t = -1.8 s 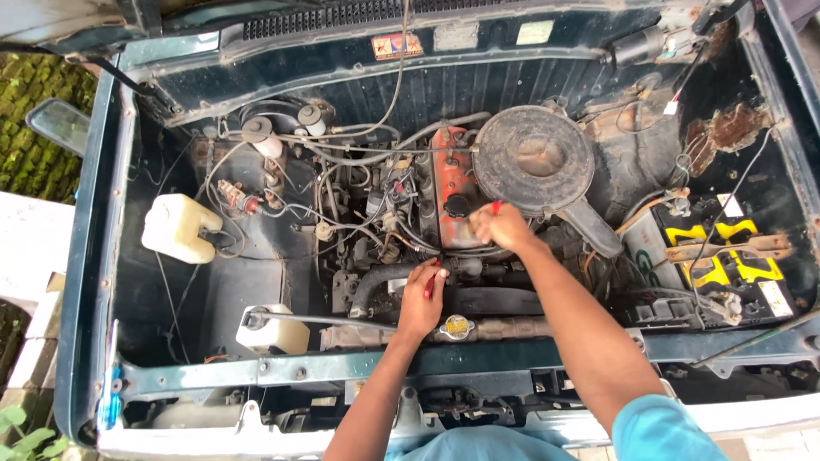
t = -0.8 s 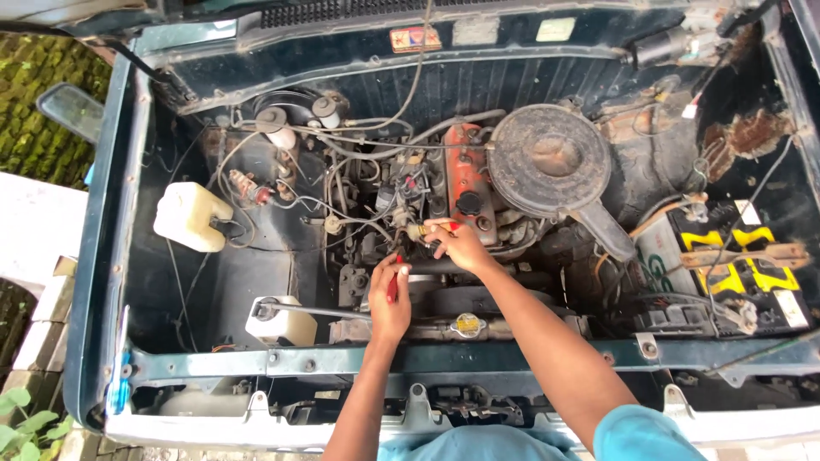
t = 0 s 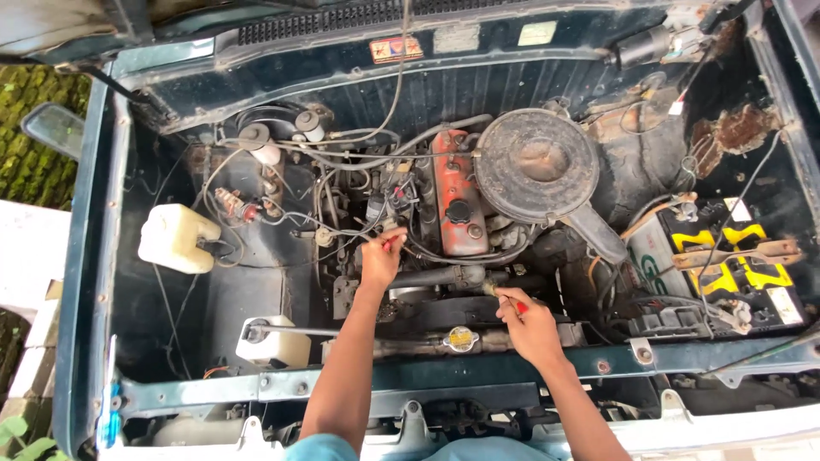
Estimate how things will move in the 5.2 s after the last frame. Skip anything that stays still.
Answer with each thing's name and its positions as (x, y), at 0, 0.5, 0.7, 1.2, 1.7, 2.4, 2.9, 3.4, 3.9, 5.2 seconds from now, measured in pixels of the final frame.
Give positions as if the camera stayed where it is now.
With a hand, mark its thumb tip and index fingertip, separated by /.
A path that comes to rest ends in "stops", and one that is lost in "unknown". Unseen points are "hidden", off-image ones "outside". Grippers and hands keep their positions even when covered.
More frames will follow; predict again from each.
red-handled brush with pale bristles: (506, 298) (500, 294) (500, 296) (497, 295) (498, 295) (501, 295) (504, 296) (527, 265) (525, 242) (518, 253)
red-handled brush with dark bristles: (388, 241) (403, 245) (430, 252) (443, 269) (426, 248) (435, 243) (497, 237) (425, 249) (429, 275) (429, 284)
left hand: (403, 240)/(406, 237) (419, 250)/(423, 248) (447, 258)/(452, 254) (454, 272)/(457, 270) (431, 251)/(434, 254) (439, 249)/(435, 255) (507, 241)/(499, 250) (429, 256)/(431, 263) (437, 272)/(441, 267) (439, 277)/(443, 273)
right hand: (505, 306)/(495, 298) (497, 299)/(487, 293) (497, 299)/(486, 293) (494, 299)/(484, 292) (494, 300)/(485, 293) (497, 299)/(486, 294) (499, 299)/(489, 293) (530, 263)/(520, 258) (516, 245)/(530, 267) (517, 253)/(511, 264)

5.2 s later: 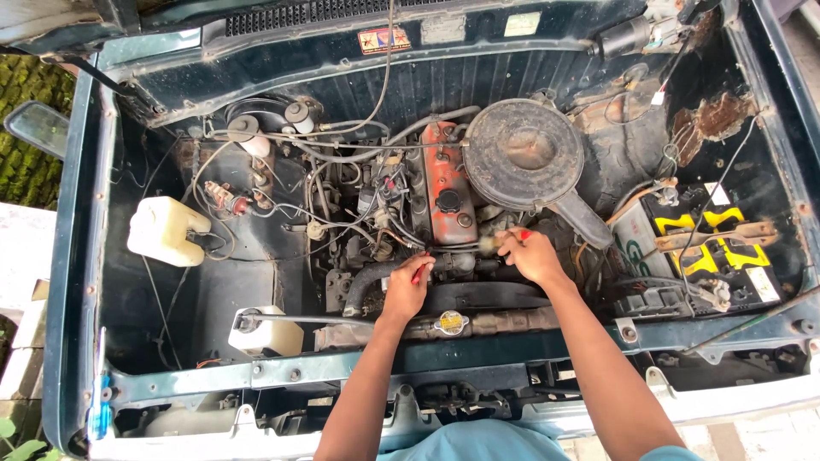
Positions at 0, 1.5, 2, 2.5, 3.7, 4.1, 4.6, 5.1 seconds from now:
red-handled brush with pale bristles: (506, 239) (495, 227) (485, 238) (515, 288) (502, 292) stops
red-handled brush with dark bristles: (420, 271) (409, 263) (411, 266) (417, 259) (480, 247) (432, 240) (476, 238) (443, 238)
left hand: (430, 265)/(434, 261) (418, 255)/(421, 252) (420, 258)/(424, 254) (423, 256)/(425, 253) (494, 242)/(492, 246) (434, 242)/(436, 246) (488, 240)/(483, 250) (454, 244)/(450, 255)
right hand: (505, 239)/(500, 250) (486, 236)/(494, 235) (478, 240)/(490, 258) (510, 292)/(500, 284) (494, 298)/(489, 288) stops

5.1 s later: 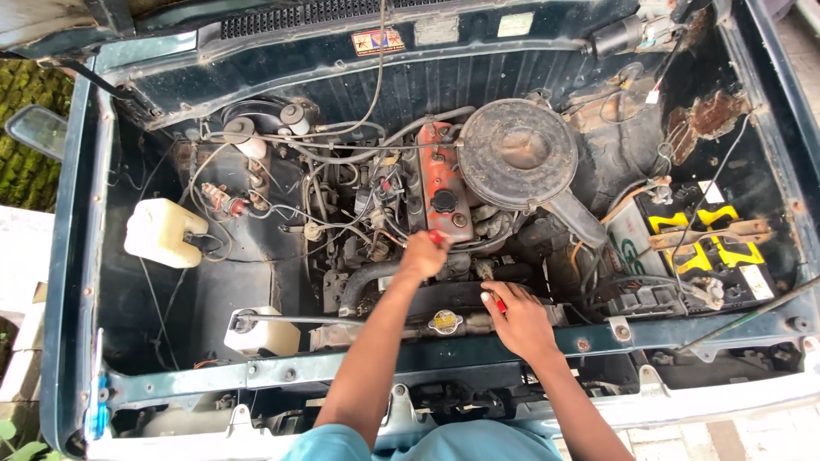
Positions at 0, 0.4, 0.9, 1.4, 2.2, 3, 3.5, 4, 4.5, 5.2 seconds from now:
red-handled brush with pale bristles: (493, 292) (493, 292) (494, 293) (493, 292) (492, 291) (489, 291) (488, 290) (487, 293) (499, 272) (480, 236)
red-handled brush with dark bristles: (438, 239) (439, 240) (445, 240) (413, 236) (422, 234) (405, 212) (400, 221) (403, 230) (406, 239) (405, 283)
left hand: (449, 245)/(446, 256) (457, 249)/(449, 262) (460, 249)/(453, 260) (424, 242)/(419, 253) (438, 241)/(433, 250) (403, 212)/(411, 205) (398, 218)/(406, 211) (403, 229)/(407, 219) (411, 235)/(417, 226) (413, 274)/(418, 268)
right hand: (485, 298)/(482, 288) (486, 299)/(482, 288) (485, 299)/(481, 288) (484, 299)/(481, 288) (485, 298)/(481, 287) (480, 297)/(478, 287) (481, 297)/(479, 285) (480, 298)/(477, 287) (501, 271)/(489, 269) (476, 234)/(476, 229)

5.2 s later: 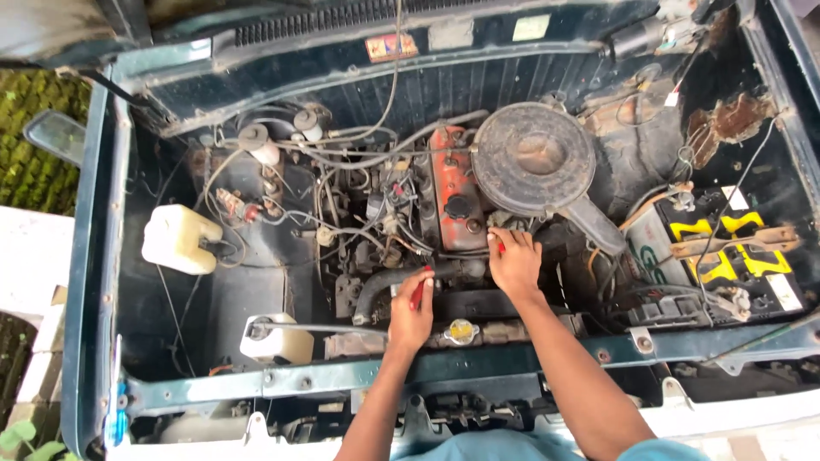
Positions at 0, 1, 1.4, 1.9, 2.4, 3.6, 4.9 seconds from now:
red-handled brush with pale bristles: (496, 241) (478, 236) (492, 244) (491, 252) (506, 250) (496, 251) (493, 246)
red-handled brush with dark bristles: (420, 288) (429, 288) (424, 286) (422, 239) (471, 251) (461, 256) (453, 248)
left hand: (428, 280)/(433, 273) (437, 283)/(440, 279) (430, 279)/(435, 273) (433, 234)/(434, 227) (483, 249)/(486, 247) (468, 253)/(474, 247) (458, 247)/(460, 238)
right hand: (492, 239)/(492, 233) (483, 242)/(477, 241) (488, 247)/(484, 246) (482, 254)/(475, 246) (502, 251)/(496, 244) (489, 247)/(485, 250) (489, 247)/(481, 239)

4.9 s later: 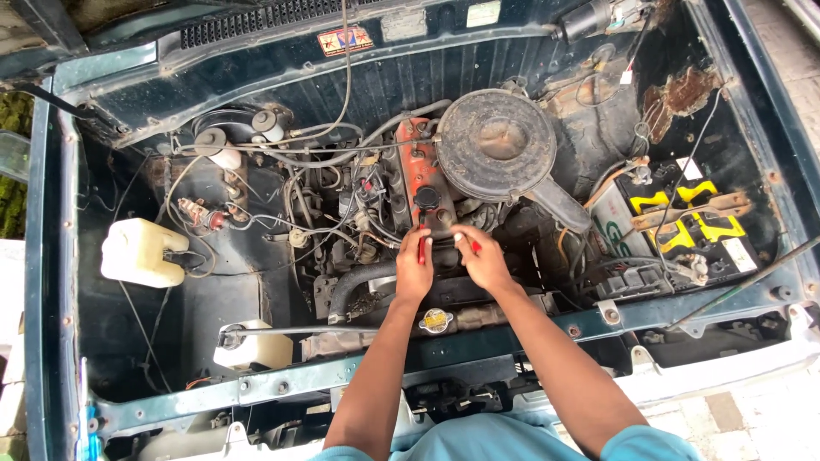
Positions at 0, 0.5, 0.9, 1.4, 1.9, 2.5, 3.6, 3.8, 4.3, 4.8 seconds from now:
red-handled brush with pale bristles: (461, 236) (461, 237) (462, 247) (462, 240) (460, 248) (461, 241) (454, 247) (460, 241) (452, 250) (459, 241)
right hand: (458, 237)/(450, 229) (455, 237)/(453, 231) (454, 249)/(448, 243) (455, 243)/(451, 232) (453, 251)/(443, 244) (456, 244)/(449, 233) (447, 246)/(437, 238) (454, 246)/(447, 231) (447, 252)/(436, 239) (450, 243)/(445, 230)

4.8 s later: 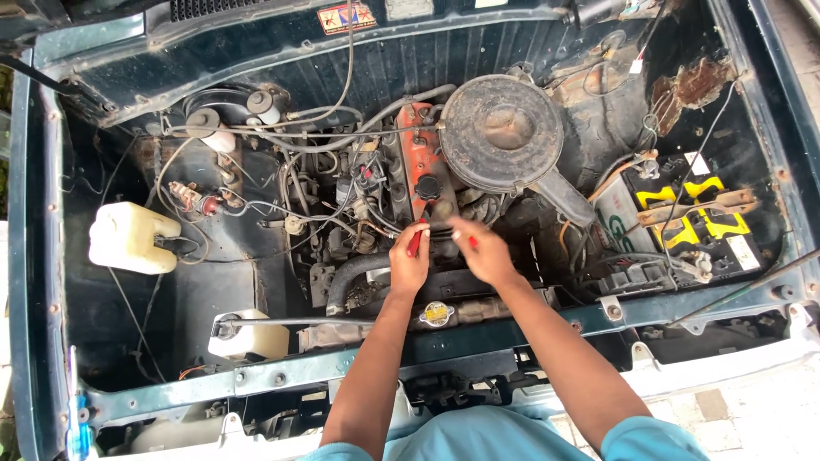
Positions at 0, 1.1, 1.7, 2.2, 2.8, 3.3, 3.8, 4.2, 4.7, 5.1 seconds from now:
red-handled brush with pale bristles: (461, 232) (461, 229) (500, 219) (486, 241) (483, 241) (485, 241) (536, 182) (480, 158) (547, 169) (488, 169)
red-handled brush with dark bristles: (418, 236) (416, 235) (432, 225) (487, 189) (429, 165) (475, 187) (432, 278) (436, 279) stops
left hand: (426, 232)/(428, 227) (422, 232)/(426, 227) (443, 218)/(448, 214) (491, 191)/(500, 183) (443, 162)/(453, 158) (482, 182)/(491, 180) (439, 273)/(449, 268) (443, 277)/(451, 272) stops
right hand: (452, 234)/(447, 221) (458, 233)/(453, 223) (501, 223)/(494, 214) (476, 237)/(472, 231) (477, 241)/(470, 236) (478, 240)/(473, 235) (537, 180)/(531, 178) (478, 157)/(471, 160) (551, 175)/(543, 171) (486, 175)/(480, 172)

